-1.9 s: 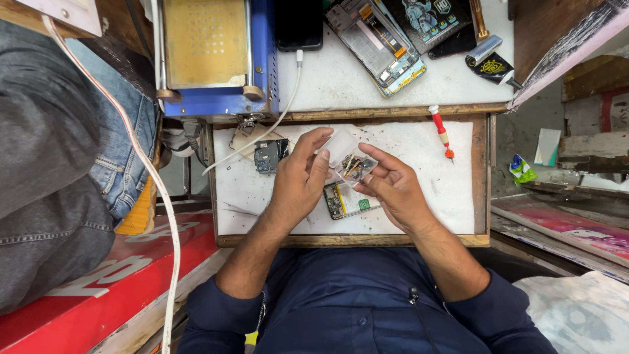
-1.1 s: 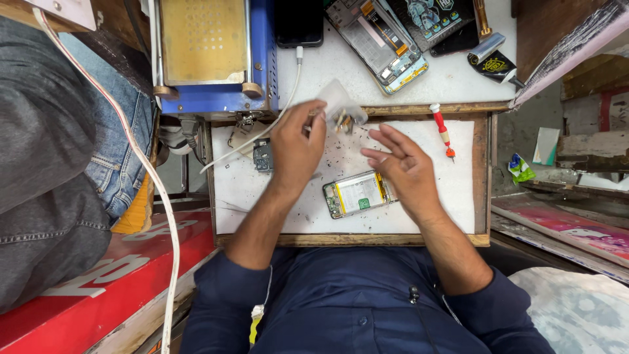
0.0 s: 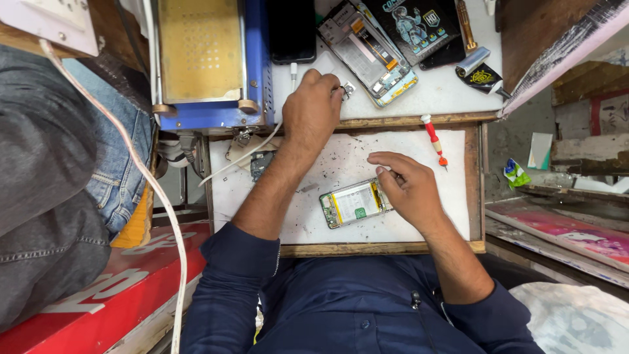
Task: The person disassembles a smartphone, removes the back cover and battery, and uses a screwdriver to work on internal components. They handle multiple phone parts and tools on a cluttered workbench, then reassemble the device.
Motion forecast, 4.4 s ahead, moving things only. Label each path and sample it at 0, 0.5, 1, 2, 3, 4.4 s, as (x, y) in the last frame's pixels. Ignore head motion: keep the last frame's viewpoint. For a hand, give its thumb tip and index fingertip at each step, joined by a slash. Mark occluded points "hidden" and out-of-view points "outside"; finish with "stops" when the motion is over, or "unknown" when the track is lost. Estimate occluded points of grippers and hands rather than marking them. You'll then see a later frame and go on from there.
backless smartphone with printed screen film: (359, 202) (359, 202) (359, 202) (361, 203) (379, 216) (366, 201)
thin gold flex strip: hidden (327, 83) (335, 92) (303, 204) stops
left hand: (342, 89)/(337, 81) (327, 78)/(326, 77) (329, 95)/(328, 81) (306, 212)/(300, 196) (359, 224)/(363, 211) (380, 230)/(356, 166)
right hand: (381, 171)/(372, 158) (391, 168)/(383, 156) (382, 161)/(377, 149) (380, 200)/(381, 189) (390, 208)/(398, 190) (387, 196)/(382, 190)

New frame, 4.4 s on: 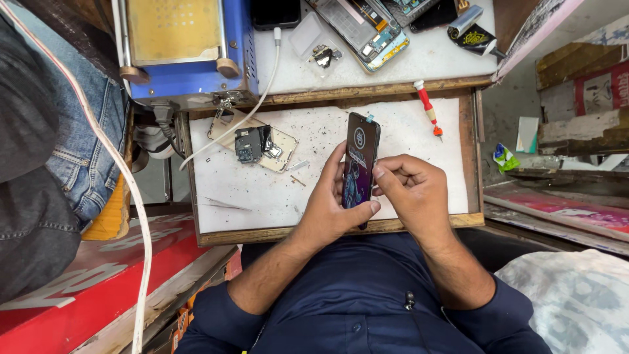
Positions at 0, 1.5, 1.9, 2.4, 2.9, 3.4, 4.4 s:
backless smartphone with printed screen film: (360, 169) (359, 173) (360, 172) (364, 172) (381, 199) (374, 202) (390, 161)
left hand: (375, 205)/(348, 142) (378, 213)/(344, 147) (378, 211)/(345, 144) (381, 214)/(347, 145) (364, 228)/(391, 191) (328, 207)/(327, 162) (300, 183)/(298, 177)
right hand: (381, 171)/(375, 166) (378, 178)/(376, 171) (382, 183)/(380, 171) (387, 183)/(385, 174) (394, 201)/(393, 171) (398, 202)/(389, 196) (400, 166)/(405, 158)

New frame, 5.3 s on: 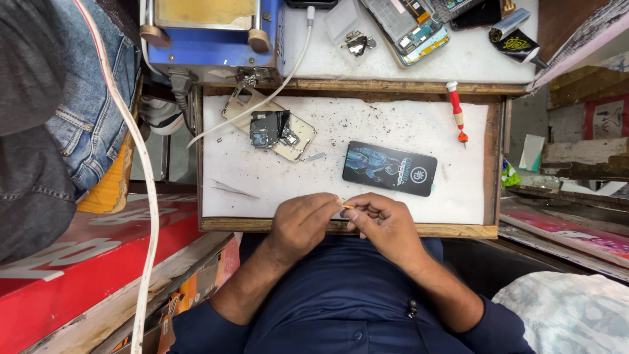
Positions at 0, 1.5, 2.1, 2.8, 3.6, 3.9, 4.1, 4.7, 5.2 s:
thin gold flex strip: (347, 206) (361, 188) (365, 189) (359, 190) (359, 190) (359, 191) stops
left hand: (327, 207)/(334, 202) (356, 192)/(357, 187) (314, 185)/(313, 179) (350, 195)/(352, 186) (355, 195)/(355, 184) (356, 194)/(357, 183) (355, 194)/(355, 184) (359, 195)/(360, 185) (357, 196)/(361, 186)
right hand: (353, 215)/(347, 206) (368, 197)/(369, 174) (369, 193)/(363, 185) (367, 193)/(360, 190) (365, 193)/(358, 189) (364, 193)/(359, 189) (364, 194)/(359, 189) (368, 195)/(363, 191) (371, 198)/(364, 191)

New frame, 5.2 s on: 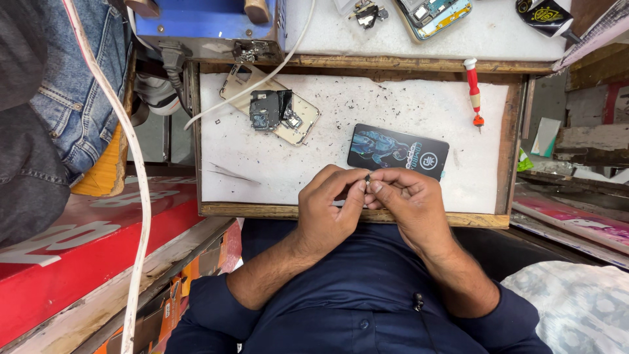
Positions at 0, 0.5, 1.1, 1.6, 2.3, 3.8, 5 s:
backless smartphone with printed screen film: (398, 151) (398, 151) (398, 151) (398, 151) (398, 151) (418, 136) (388, 159)
thin gold flex strip: (368, 181) (368, 183) (366, 184) (365, 183) (368, 183) (330, 178) hidden
tiny black strip piece: (368, 178) (368, 180) (365, 181) (363, 179) (352, 175) (318, 164) (362, 164)
left hand: (362, 183)/(367, 172) (363, 184)/(366, 171) (360, 184)/(364, 169) (358, 184)/(363, 171) (350, 178)/(356, 166) (314, 171)/(316, 169) (359, 172)/(356, 173)
right hand: (376, 185)/(369, 177) (378, 185)/(371, 175) (376, 187)/(370, 175) (376, 187)/(383, 164) (377, 186)/(384, 161) (411, 155)/(427, 105) (409, 174)/(427, 147)

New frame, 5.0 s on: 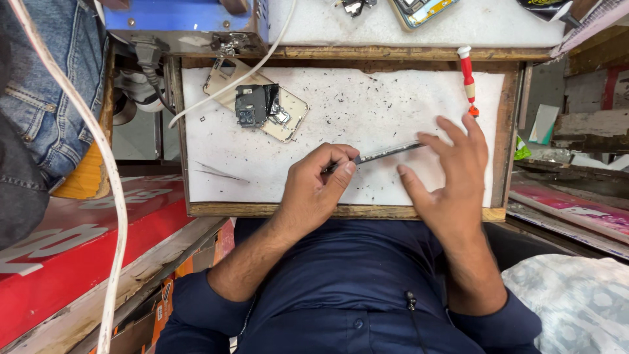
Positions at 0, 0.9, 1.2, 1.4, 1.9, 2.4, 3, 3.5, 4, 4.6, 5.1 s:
tiny black strip piece: (355, 159) (366, 162) (367, 162) (367, 162) (368, 161) (368, 159) (364, 155) (364, 154) (368, 156) (351, 150) (329, 147)
left hand: (352, 168)/(349, 169) (361, 165)/(352, 162) (361, 167)/(350, 167) (362, 167)/(350, 167) (361, 167)/(351, 166) (364, 167)/(351, 164) (359, 161)/(352, 158) (358, 159)/(352, 156) (363, 160)/(359, 155) (345, 154)/(344, 146) (323, 151)/(321, 145)
right hand: (403, 169)/(421, 141) (373, 168)/(378, 159) (373, 170)/(380, 160) (373, 170)/(381, 159) (372, 168)/(380, 163) (375, 165)/(378, 164) (376, 163)/(381, 161) (384, 160)/(386, 157) (384, 163)/(387, 160) (380, 166)/(373, 160) (383, 163)/(382, 159)

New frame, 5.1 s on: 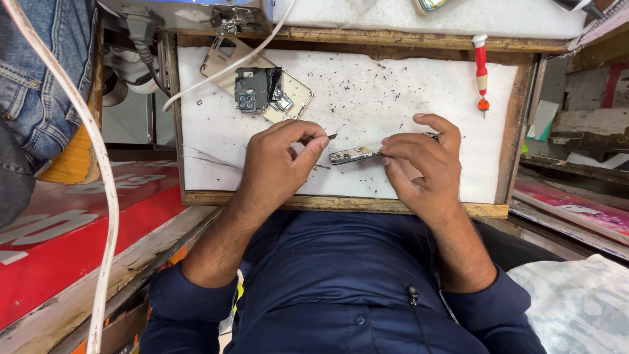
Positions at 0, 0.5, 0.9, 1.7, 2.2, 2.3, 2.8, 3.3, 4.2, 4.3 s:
tiny black strip piece: (331, 137) (373, 152) (375, 153) (374, 153) (368, 148) (368, 150) (374, 153) (375, 152) (366, 145) (355, 139)
left hand: (326, 141)/(324, 135) (366, 159)/(367, 148) (366, 160)/(367, 150) (366, 158)/(364, 150) (361, 152)/(360, 144) (361, 155)/(360, 146) (366, 158)/(366, 151) (366, 157)/(365, 151) (358, 151)/(357, 139) (346, 145)/(345, 135)

